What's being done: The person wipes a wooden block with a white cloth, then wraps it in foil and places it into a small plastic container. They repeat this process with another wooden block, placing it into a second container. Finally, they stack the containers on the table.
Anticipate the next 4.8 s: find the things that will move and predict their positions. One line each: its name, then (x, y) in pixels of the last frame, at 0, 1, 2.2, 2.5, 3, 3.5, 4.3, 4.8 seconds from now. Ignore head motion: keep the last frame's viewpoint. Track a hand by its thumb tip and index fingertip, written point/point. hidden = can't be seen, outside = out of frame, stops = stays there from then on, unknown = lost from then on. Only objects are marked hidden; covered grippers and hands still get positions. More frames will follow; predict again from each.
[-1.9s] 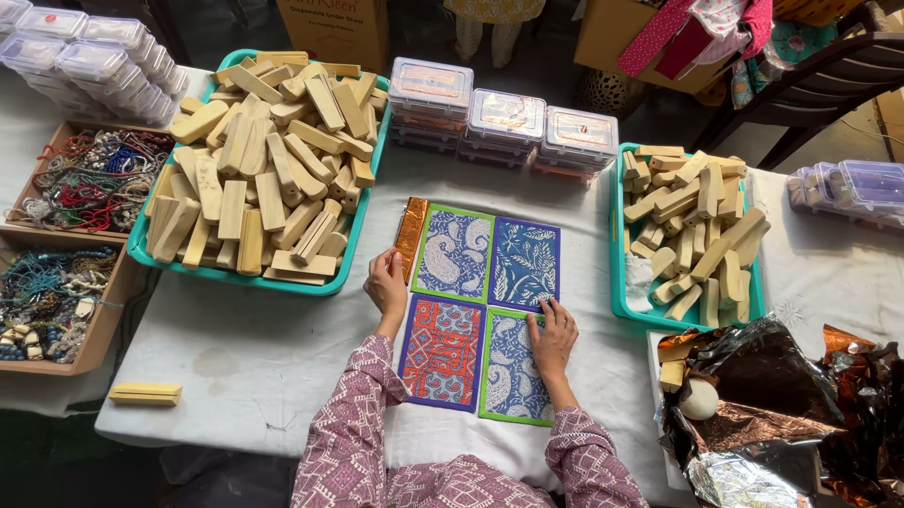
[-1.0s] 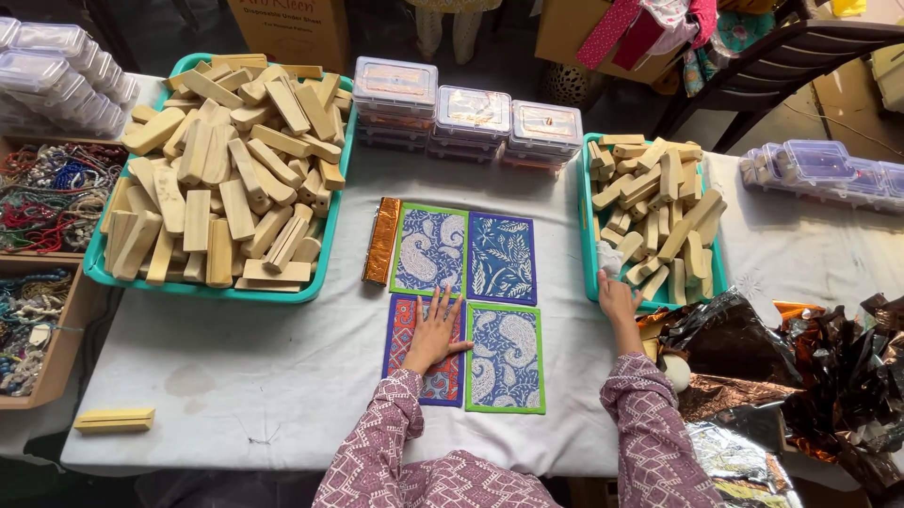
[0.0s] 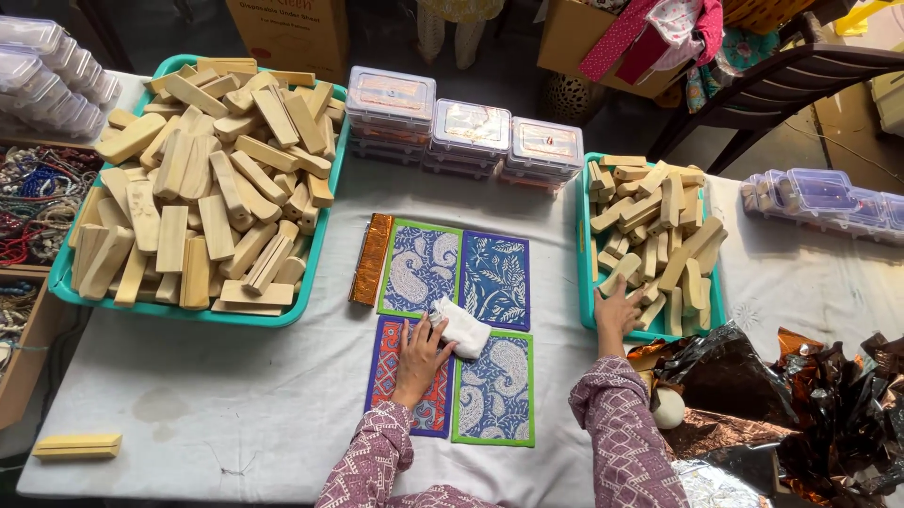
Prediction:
white cloth: (462, 327) (462, 327) (462, 328) (429, 343) (434, 328) (454, 311) (507, 326) (495, 304)
pale wooden block: hidden hidden (608, 285) (461, 318) (458, 336) (426, 337) (439, 337) (487, 343)
pale wooden block: (619, 274) (609, 274) (597, 272) (482, 300) (464, 329) stops
left hand: (455, 344)/(444, 317) (455, 341)/(445, 315) (450, 338)/(443, 317) (412, 343)/(410, 328) (419, 322)/(426, 310) (449, 318)/(457, 311) (429, 341)/(436, 323) (481, 370)/(479, 340)
right hand: (593, 287)/(622, 272) (586, 282)/(628, 264) (590, 282)/(609, 278) (470, 325)/(478, 305) (463, 323)/(460, 304) (444, 347)/(446, 325) (532, 328)/(508, 307) (511, 300)/(500, 295)

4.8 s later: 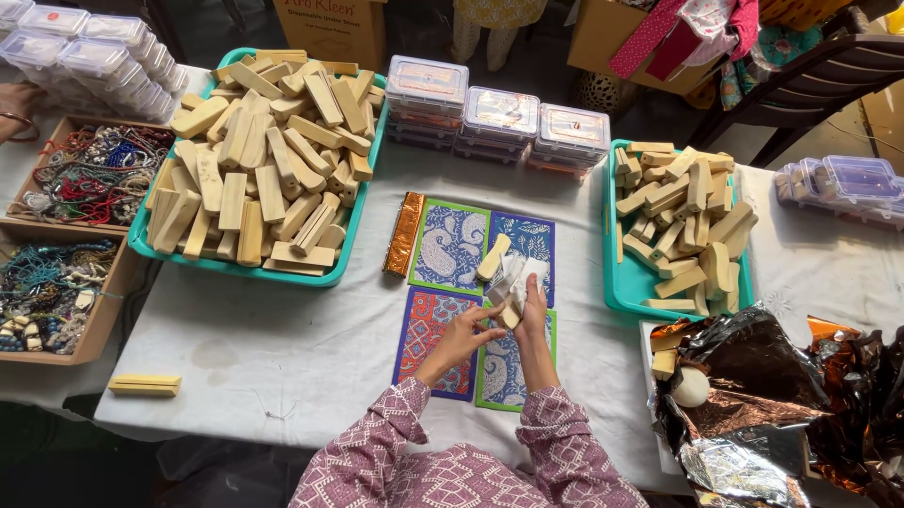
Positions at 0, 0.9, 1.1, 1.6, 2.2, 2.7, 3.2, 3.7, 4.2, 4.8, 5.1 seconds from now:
white cloth: (518, 279) (528, 265) (497, 274) (503, 271) (478, 285) (518, 273) (484, 287) (524, 273) (483, 285) (532, 269) (508, 278)
pale wooden block: (510, 312) (518, 304) (504, 298) (472, 285) (465, 258) (505, 297) (463, 279) (503, 312) (481, 267) (494, 296) (502, 293)
left hand: (504, 334)/(502, 308) (501, 321)/(503, 303) (483, 302)/(455, 255) (480, 293)/(471, 278) (478, 303)/(434, 256) (492, 318)/(497, 296) (474, 303)/(463, 254) (495, 316)/(495, 305) (484, 301)/(446, 261) (496, 307)/(489, 290) (503, 313)/(477, 273)
right hand: (534, 275)/(524, 271) (543, 260)/(534, 260) (506, 271)/(510, 262) (509, 276)/(501, 272) (484, 278)/(476, 275) (527, 264)/(518, 262) (482, 285)/(477, 287) (531, 272)/(528, 266) (494, 287)/(488, 279) (539, 269)/(541, 264) (521, 277)/(519, 271)

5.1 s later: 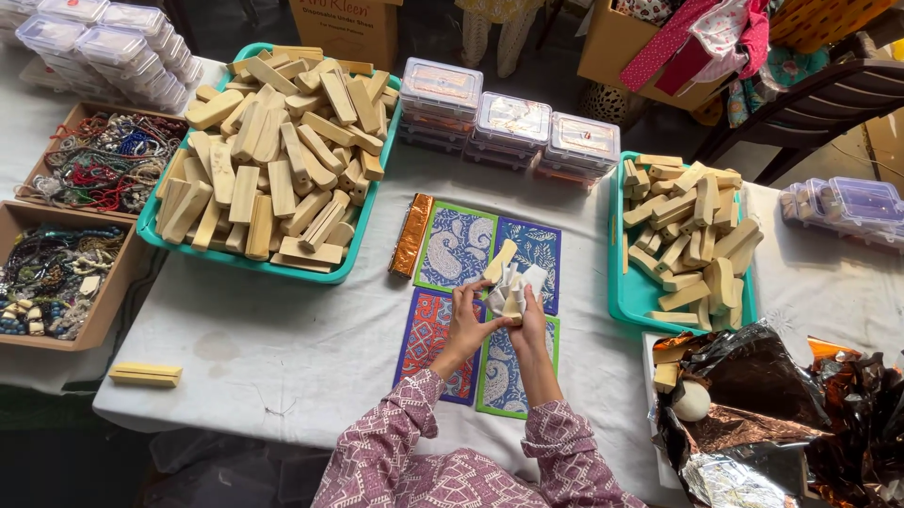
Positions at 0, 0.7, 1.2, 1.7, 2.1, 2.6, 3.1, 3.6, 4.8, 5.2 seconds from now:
white cloth: (517, 286) (521, 317) (547, 324) (524, 299) (486, 302) (522, 292) (501, 296) (520, 289) (527, 299) (498, 299)
pale wooden block: (513, 302) (462, 279) (449, 277) stops
pale wooden block: (500, 261) (500, 261) (509, 260) (512, 330) (475, 283) (492, 313) (497, 276) (488, 295) (523, 329) (489, 301)
left hand: (513, 323)/(488, 281) (458, 265)/(452, 258) (502, 300)/(510, 275) (505, 346)/(509, 342) (491, 319)/(453, 276) (494, 318)/(485, 306) (496, 314)/(453, 274) (490, 302)/(474, 283) (517, 354)/(514, 328) (494, 335)/(483, 314)
right hand: (531, 286)/(529, 280) (538, 311)/(532, 306) (586, 328)/(559, 307) (535, 296)/(535, 291) (489, 300)/(485, 294) (530, 286)/(526, 278) (507, 292)/(498, 290) (525, 294)/(521, 288) (535, 298)/(531, 292) (500, 308)/(494, 301)

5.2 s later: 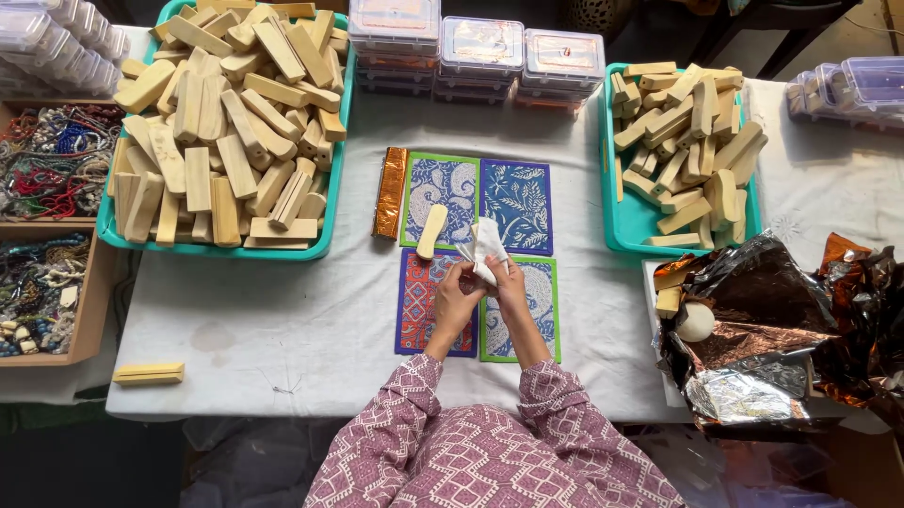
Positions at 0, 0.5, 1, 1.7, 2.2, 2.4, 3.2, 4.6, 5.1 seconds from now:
white cloth: (487, 248) (541, 235) (643, 206) stops
pale wooden block: (431, 231) (431, 231) (431, 231) (435, 228) (444, 255) (427, 262) (489, 265) (475, 266) (467, 254)
pale wooden block: (473, 254) (486, 275) (478, 263) (490, 242) (516, 234) (512, 254) (502, 255) (476, 258) (464, 246)
left hand: (487, 285)/(473, 265) (470, 271)/(460, 262) (453, 269)/(450, 272) (440, 257)/(432, 233) (423, 243)/(422, 239) (407, 242)/(422, 237) (491, 276)/(479, 254) (456, 278)/(458, 249) (456, 270)/(445, 245)
right hand: (490, 257)/(484, 250) (556, 241)/(559, 237) (532, 244)/(557, 221) (490, 268)/(490, 243) (525, 245)/(519, 232) (514, 255)/(525, 232) (504, 248)/(511, 224) (497, 268)/(510, 237) (558, 291)/(571, 284)

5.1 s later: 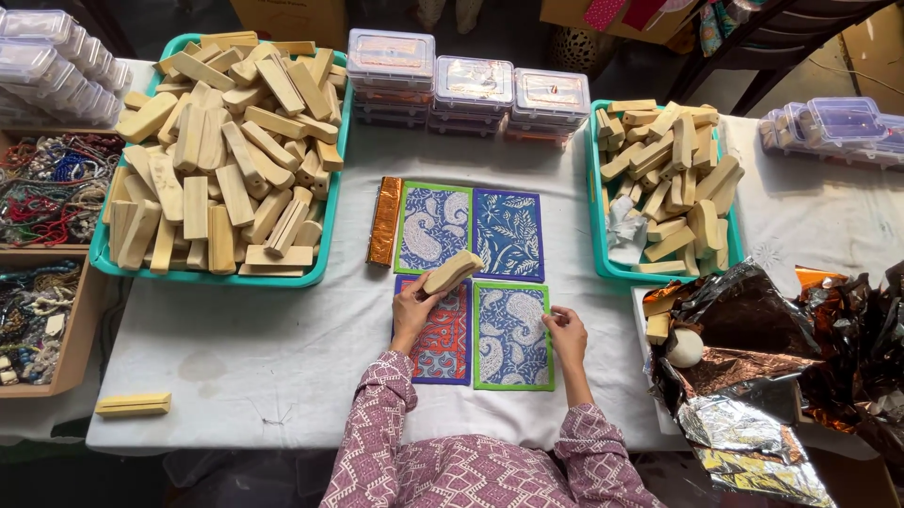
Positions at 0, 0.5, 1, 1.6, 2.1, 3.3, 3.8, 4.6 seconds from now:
pale wooden block: (455, 277) (456, 274) (459, 274) (464, 282) (471, 279) (473, 291) (473, 273) (475, 275)
pale wooden block: (452, 270) (453, 267) (455, 267) (464, 275) (470, 272) (469, 278) (472, 266) (474, 265)
left hand: (444, 293)/(433, 268) (445, 292)/(434, 267) (447, 291)/(437, 265) (449, 288)/(456, 261) (450, 288)/(456, 260) (461, 296)/(461, 267) (457, 278)/(467, 255) (459, 285)/(452, 242)
right hand: (545, 315)/(557, 307) (546, 307)/(552, 304) (539, 307)/(550, 303) (484, 288)/(477, 264) (489, 285)/(479, 259) (488, 299)/(477, 269) (484, 282)/(477, 252) (486, 283)/(487, 248)

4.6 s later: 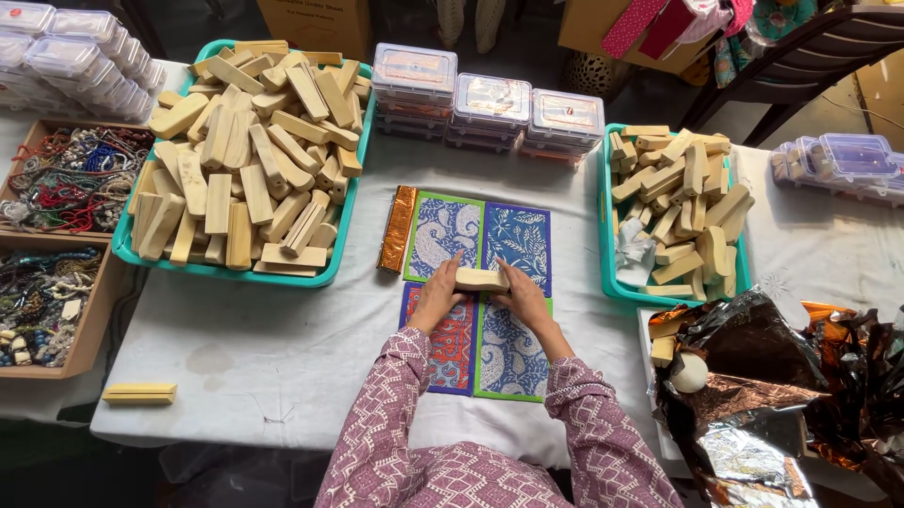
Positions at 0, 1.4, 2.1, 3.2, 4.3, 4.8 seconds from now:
pale wooden block: (482, 286) (484, 283) (484, 283) (479, 281) hidden (557, 259)
pale wooden block: (482, 277) (485, 275) (485, 275) (481, 274) hidden (564, 252)
copper and silver foil sheet: hidden (697, 319) (689, 322) (526, 288) (479, 265) (484, 266)
left hand: (466, 296)/(461, 252) (466, 315)/(451, 287) (467, 314)/(451, 287) (485, 292)/(483, 267) (448, 309)/(449, 279) (453, 309)/(457, 285)
right hand: (493, 295)/(496, 261) (664, 308)/(680, 311) (716, 293)/(718, 296) (468, 354)/(475, 347) (505, 285)/(502, 257) (566, 274)/(578, 258)

